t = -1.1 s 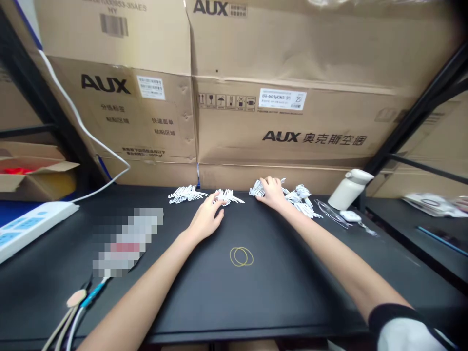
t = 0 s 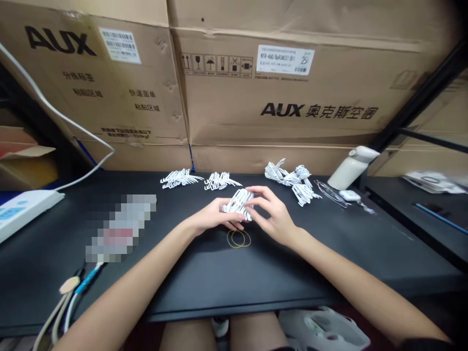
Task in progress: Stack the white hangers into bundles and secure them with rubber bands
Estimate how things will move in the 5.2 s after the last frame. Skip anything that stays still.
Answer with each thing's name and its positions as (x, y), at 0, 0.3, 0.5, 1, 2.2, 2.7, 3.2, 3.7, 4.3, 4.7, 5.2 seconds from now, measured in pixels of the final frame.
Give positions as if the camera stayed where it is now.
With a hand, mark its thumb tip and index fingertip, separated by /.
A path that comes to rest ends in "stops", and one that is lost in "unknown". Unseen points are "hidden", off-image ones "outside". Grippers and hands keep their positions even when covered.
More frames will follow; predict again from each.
second bundle of white hangers: (239, 205) (239, 209) (241, 211) (239, 212) (242, 214) (240, 212) (241, 211) (239, 208) (232, 206) (224, 200) (233, 210)
yellow rubber band: hidden hidden hidden hidden hidden hidden hidden hidden hidden (247, 206) (246, 217)
left hand: (247, 219)/(247, 212) (251, 228)/(247, 217) (251, 231)/(248, 218) (247, 228)/(245, 224) (247, 229)/(246, 223) (245, 229)/(250, 212) (249, 218)/(246, 209) (250, 216)/(249, 205) (244, 211)/(246, 199) (228, 197)/(240, 194) (237, 211)/(244, 214)
right hand: (251, 210)/(245, 208) (246, 216)/(245, 217) (246, 221)/(245, 222) (252, 213)/(252, 216) (256, 195)/(260, 203) (255, 198)/(255, 203) (256, 200)/(257, 205) (254, 198)/(255, 203) (250, 203)/(252, 206) (249, 208)/(248, 206) (247, 213)/(242, 217)

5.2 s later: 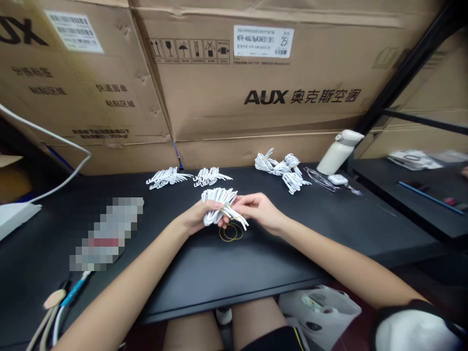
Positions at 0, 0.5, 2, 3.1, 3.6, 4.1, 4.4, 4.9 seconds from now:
second bundle of white hangers: (221, 206) (222, 207) (196, 193) stops
yellow rubber band: (233, 212) (238, 217) (239, 209) (243, 213) (242, 200) (240, 205) (240, 197) (239, 204)
left hand: (224, 207)/(233, 209) (232, 210)/(235, 205) (199, 179)/(202, 179) (201, 180)/(206, 178) stops
right hand: (234, 208)/(230, 212) (233, 211)/(234, 207) (240, 209)/(243, 201) (249, 212)/(247, 211) (244, 207)/(244, 207) (241, 202)/(242, 206) stops

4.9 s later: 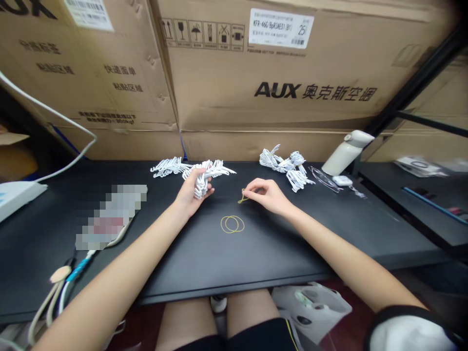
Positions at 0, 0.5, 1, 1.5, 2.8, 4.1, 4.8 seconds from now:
second bundle of white hangers: (202, 184) (202, 185) (202, 185) (201, 185) (225, 200) (226, 196) (230, 200)
yellow rubber band: (242, 197) (236, 221) (234, 222) (233, 227) stops
left hand: (206, 170)/(211, 168) (206, 171)/(211, 168) (206, 171)/(210, 168) (207, 171)/(212, 168) (238, 189)/(237, 199) (238, 193)/(237, 182) (235, 187)/(234, 179)
right hand: (243, 194)/(245, 196) (235, 213)/(234, 214) (232, 217)/(233, 218) (233, 215)/(233, 218) (235, 207)/(235, 212) (238, 200)/(234, 198) (237, 204)/(239, 213)

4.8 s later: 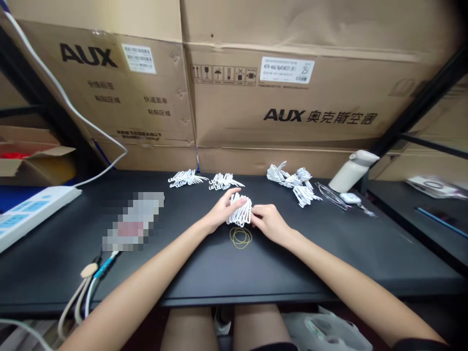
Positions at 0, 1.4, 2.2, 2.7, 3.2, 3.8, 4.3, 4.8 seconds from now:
second bundle of white hangers: (240, 211) (258, 183) stops
third bundle of white hangers: (277, 175) hidden (273, 172) (274, 167) (239, 199) (244, 206) (246, 207) (251, 215)
left hand: (246, 198)/(244, 192) (242, 199)/(240, 196) (242, 200)/(242, 199) (242, 199)/(241, 198) (249, 212)/(246, 209) (254, 223)/(250, 215) (251, 224)/(247, 216) (253, 235)/(246, 227)

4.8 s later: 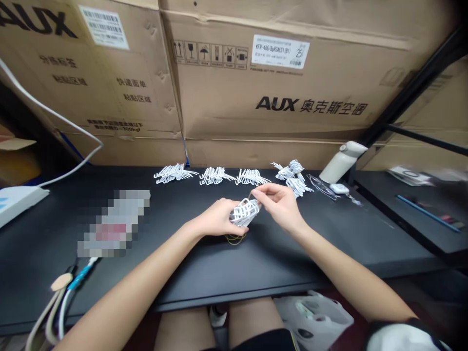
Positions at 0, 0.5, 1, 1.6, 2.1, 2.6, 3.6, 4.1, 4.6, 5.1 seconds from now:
third bundle of white hangers: (245, 212) (241, 204) (232, 198) (227, 195) (231, 204) (216, 190) (201, 188) stops
yellow rubber band: hidden hidden (245, 196) (245, 199) (245, 200) (245, 200) (242, 212) (243, 208) (245, 208) (241, 213)
left hand: (247, 232)/(240, 223) (243, 220)/(236, 215) (239, 209)/(239, 203) (232, 200)/(243, 192) (243, 204)/(242, 206) (221, 187)/(229, 188) (205, 176)/(200, 185) stops
right hand: (254, 192)/(253, 196) (256, 189)/(254, 190) (249, 195)/(248, 195) (252, 198)/(251, 198) (243, 204)/(245, 205) (252, 206)/(253, 207) (244, 213)/(243, 212) (245, 209)/(242, 205) (245, 210)/(242, 200) (245, 209)/(245, 206)

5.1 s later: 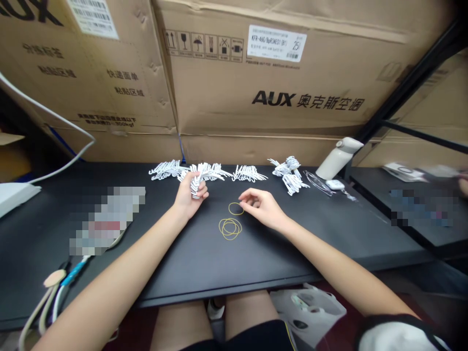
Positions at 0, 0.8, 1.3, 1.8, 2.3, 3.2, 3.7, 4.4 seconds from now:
third bundle of white hangers: (196, 184) (197, 185) (202, 185) (175, 193) (175, 195) (175, 199) stops
yellow rubber band: (236, 209) (236, 228) (231, 230) stops
left hand: (202, 174)/(196, 182) (203, 175)/(198, 182) (207, 177)/(206, 180) (189, 183)/(188, 190) unknown
right hand: (241, 205)/(240, 202) (232, 221)/(237, 223) (234, 212)/(233, 216) (233, 214)/(233, 218) (233, 215)/(233, 219) (233, 215)/(233, 219) (236, 217)/(236, 219) (238, 218)/(237, 220)

